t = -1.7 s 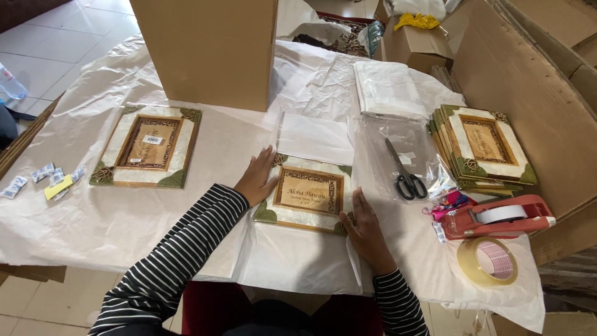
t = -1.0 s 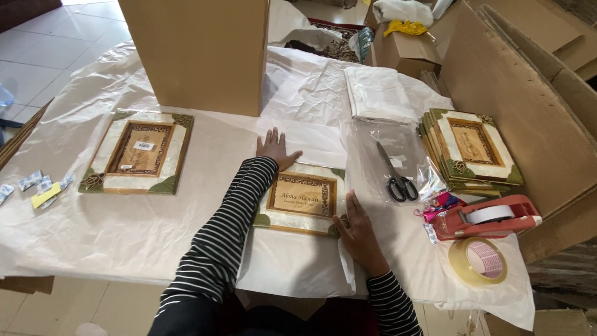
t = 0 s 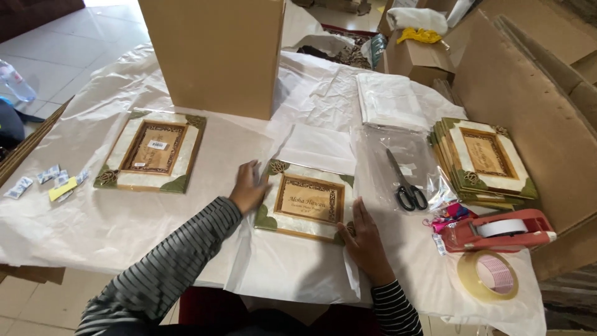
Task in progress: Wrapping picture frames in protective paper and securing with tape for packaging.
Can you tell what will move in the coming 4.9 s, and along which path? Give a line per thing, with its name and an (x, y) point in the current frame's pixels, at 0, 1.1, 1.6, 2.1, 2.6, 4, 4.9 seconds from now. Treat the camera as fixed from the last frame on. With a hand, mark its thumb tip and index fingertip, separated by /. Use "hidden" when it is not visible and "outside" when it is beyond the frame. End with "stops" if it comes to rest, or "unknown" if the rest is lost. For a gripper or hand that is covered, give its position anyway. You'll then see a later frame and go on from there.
left hand: (272, 189)/(258, 163) (260, 284)/(264, 249) (251, 258)/(258, 240) (282, 228)/(270, 193) (285, 234)/(277, 196) (288, 241)/(282, 201) (288, 241)/(278, 201)

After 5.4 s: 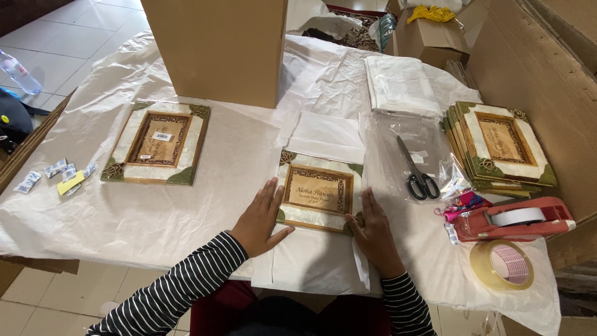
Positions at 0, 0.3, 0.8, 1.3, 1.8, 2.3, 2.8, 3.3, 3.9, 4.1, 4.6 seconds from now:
white wrapping paper sheet: (315, 201) (316, 200) (317, 200) (318, 202) (318, 202) (316, 201) (316, 198) (317, 188) (318, 189) (319, 194) (318, 196)
left hand: (295, 228)/(283, 187) (295, 227)/(282, 188) (273, 211)/(276, 194) (268, 209)/(268, 204) (267, 222)/(268, 217) (255, 229)/(267, 226) (254, 238)/(268, 227) (261, 235)/(269, 225) (262, 230)/(263, 227) stops
right hand: (345, 217)/(362, 192) (345, 216)/(362, 192) (363, 214)/(366, 204) (359, 224)/(364, 223) (359, 238)/(363, 238) (370, 255)/(359, 241) (361, 245)/(362, 243) (366, 237)/(365, 241) (362, 248)/(364, 244) (359, 252)/(360, 248) (361, 247)/(360, 249)

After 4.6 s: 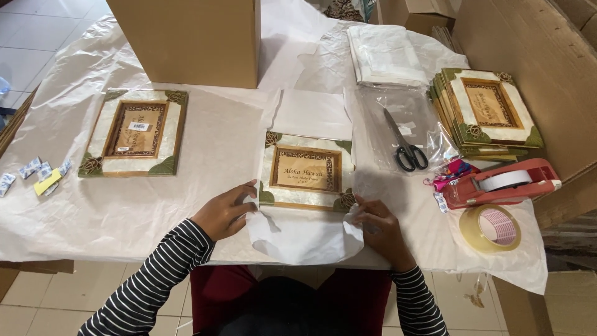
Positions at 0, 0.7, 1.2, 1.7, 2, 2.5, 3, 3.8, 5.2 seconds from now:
white wrapping paper sheet: (307, 175) (307, 176) (306, 176) (305, 175) (305, 175) (305, 176) (305, 174) (306, 168) (307, 159)
left hand: (252, 213)/(251, 212) (251, 212)/(253, 213) (253, 214)/(252, 211) (251, 216)/(249, 214) (245, 213)/(248, 214) (246, 221)/(245, 218) (248, 219)/(253, 211) (255, 212)/(258, 205) (261, 173)/(259, 167)
right hand: (354, 223)/(352, 225) (354, 221)/(352, 224) (352, 223)/(354, 225) (351, 223)/(353, 224) (353, 224)/(353, 225) (352, 224)/(353, 224) (350, 226)/(354, 224) (349, 221)/(353, 220) (352, 186)/(356, 179)

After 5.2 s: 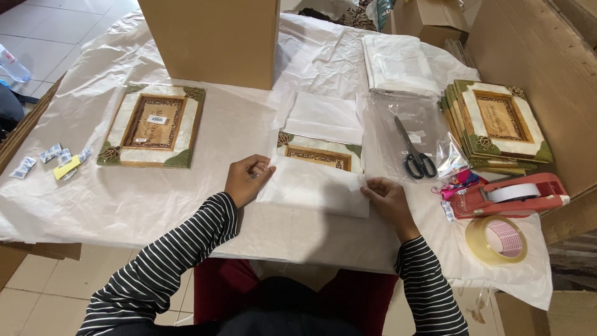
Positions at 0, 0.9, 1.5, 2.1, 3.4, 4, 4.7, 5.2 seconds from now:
right hand: (361, 189)/(364, 182) (364, 169)/(360, 177) (366, 168)/(362, 166) (361, 173)/(360, 165) (360, 177)/(365, 172) (364, 173)/(365, 165) (368, 172)/(363, 163) (367, 171)/(360, 159)

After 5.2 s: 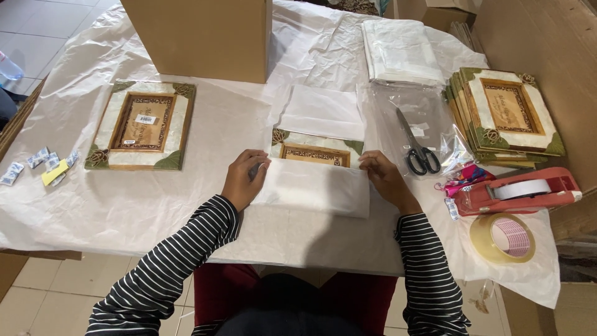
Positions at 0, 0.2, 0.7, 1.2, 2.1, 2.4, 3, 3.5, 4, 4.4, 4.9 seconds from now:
left hand: (265, 164)/(268, 161) (265, 164)/(268, 161) (266, 164)/(268, 161) (265, 164)/(268, 160) (263, 162)/(268, 153) (265, 164)/(270, 151) (271, 166)/(278, 153) (272, 164)/(279, 151) (272, 163)/(273, 150) (271, 151)/(264, 143) (271, 147)/(267, 147)

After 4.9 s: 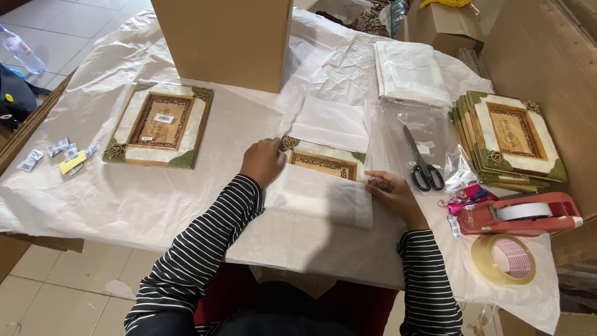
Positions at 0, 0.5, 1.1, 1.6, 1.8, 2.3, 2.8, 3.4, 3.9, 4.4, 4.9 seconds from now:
left hand: (282, 154)/(277, 153) (283, 154)/(278, 155) (283, 154)/(281, 151) (271, 163)/(278, 160) (269, 164)/(278, 161) (277, 162)/(280, 165) (278, 163)/(278, 165) (277, 163)/(282, 157) (277, 164)/(280, 141) (279, 166)/(287, 138) (280, 166)/(287, 135)
right hand: (367, 188)/(366, 173) (367, 188)/(366, 173) (367, 188)/(366, 173) (367, 189)/(367, 175) (368, 189)/(367, 174) (367, 189)/(366, 174) (368, 188)/(367, 173) (367, 188)/(367, 174) (368, 188)/(373, 168) (363, 188)/(368, 164) (357, 188)/(368, 158)

